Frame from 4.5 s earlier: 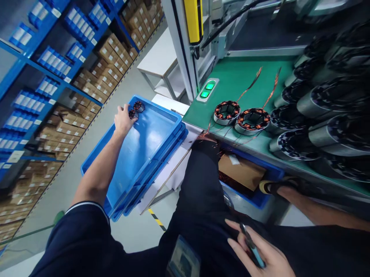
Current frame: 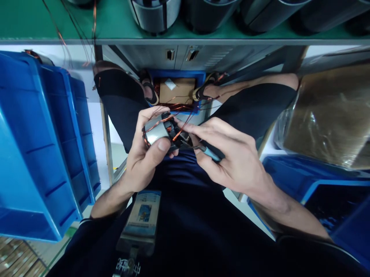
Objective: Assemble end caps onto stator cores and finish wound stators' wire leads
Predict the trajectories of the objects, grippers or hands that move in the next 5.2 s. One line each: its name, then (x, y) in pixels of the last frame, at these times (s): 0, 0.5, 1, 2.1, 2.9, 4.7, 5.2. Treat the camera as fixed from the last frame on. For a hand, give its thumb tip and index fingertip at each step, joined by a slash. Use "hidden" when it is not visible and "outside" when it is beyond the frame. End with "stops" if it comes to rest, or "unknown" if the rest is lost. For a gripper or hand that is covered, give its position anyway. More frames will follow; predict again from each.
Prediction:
copper-wound stator: (161, 132) (170, 134) (175, 121) (181, 129) (172, 125) outside outside
blue-handled wire cutters: (205, 148) (206, 150) (197, 126) (214, 136) (204, 121) hidden (176, 125)
left hand: (164, 138)/(169, 111) (175, 137)/(177, 114) (178, 105)/(178, 110) (181, 110)/(175, 114) (172, 112)/(169, 113) outside outside
right hand: (199, 144)/(176, 126) (200, 147)/(176, 132) (189, 125)/(179, 120) (199, 130)/(183, 101) (198, 125)/(180, 102) unknown

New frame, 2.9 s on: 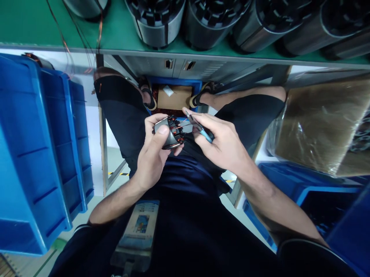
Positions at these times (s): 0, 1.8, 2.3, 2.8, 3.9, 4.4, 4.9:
copper-wound stator: (169, 132) outside outside hidden hidden hidden hidden
copper-wound stator: (86, 6) (86, 6) (86, 6) (86, 6) (168, 146) (167, 128) (158, 129)
blue-handled wire cutters: (200, 129) hidden (173, 131) (174, 138) (284, 126) (257, 118) (190, 153)
left hand: (170, 119)/(166, 120) outside outside unknown

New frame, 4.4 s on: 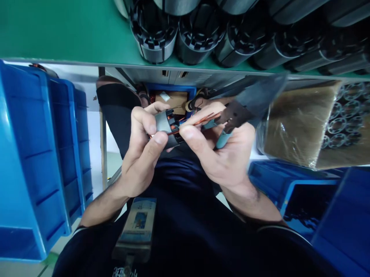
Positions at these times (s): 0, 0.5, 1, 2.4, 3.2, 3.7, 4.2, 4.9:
copper-wound stator: (166, 128) (159, 128) (151, 129) (168, 137) (159, 137) (158, 138) (159, 140) (170, 151)
blue-handled wire cutters: (232, 117) (186, 150) (188, 151) (196, 136) (209, 121) (196, 152) (196, 143) (193, 149)
right hand: (179, 120)/(179, 130) (182, 151)/(171, 149) (183, 150)/(174, 151) (170, 154)/(176, 145) (176, 136)/(179, 133) (189, 151)/(180, 148) (190, 143)/(183, 146) (191, 149)/(186, 154)

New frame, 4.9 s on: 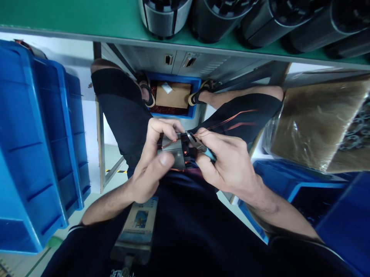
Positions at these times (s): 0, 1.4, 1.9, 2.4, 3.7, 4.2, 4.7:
copper-wound stator: (176, 151) (174, 141) (118, 150) outside hidden hidden hidden
blue-handled wire cutters: (201, 147) (203, 152) (199, 131) (173, 137) hidden hidden hidden
left hand: (177, 152)/(175, 139) (181, 145)/(174, 125) (123, 159)/(117, 132) outside unknown
right hand: (198, 148)/(193, 152) (203, 151)/(199, 156) (195, 137)/(189, 139) (169, 141)/(162, 134) (119, 211)/(115, 178) outside outside

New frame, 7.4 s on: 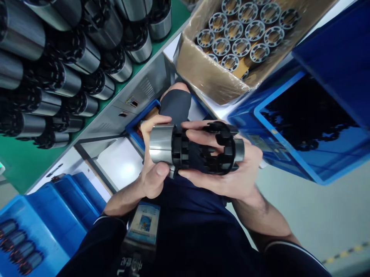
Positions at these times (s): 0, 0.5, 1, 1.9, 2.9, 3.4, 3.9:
steel stator core: hidden (169, 139) (174, 142) (164, 133) hidden hidden hidden
steel stator core: hidden (175, 171) (178, 174) (174, 162) hidden hidden hidden
black plastic end cap: (182, 148) (189, 142) (193, 144) (178, 132) hidden hidden hidden
black plastic end cap: (221, 148) (223, 141) (228, 127) (231, 142) (183, 159) (177, 157) (178, 161)
right hand: (175, 171)/(181, 133) (177, 163)/(191, 123) (179, 170)/(196, 128) (205, 166)/(197, 149) (175, 178)/(187, 148) (172, 174)/(177, 144) (172, 177)/(179, 148)

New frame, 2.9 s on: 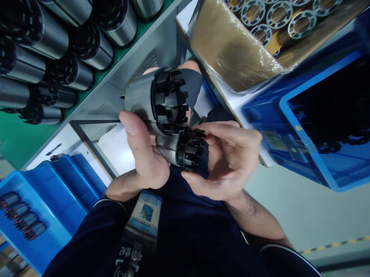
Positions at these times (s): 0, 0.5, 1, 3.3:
right hand: (180, 170)/(200, 135) (176, 167)/(188, 128) (176, 169)/(190, 134) (253, 139)/(259, 129)

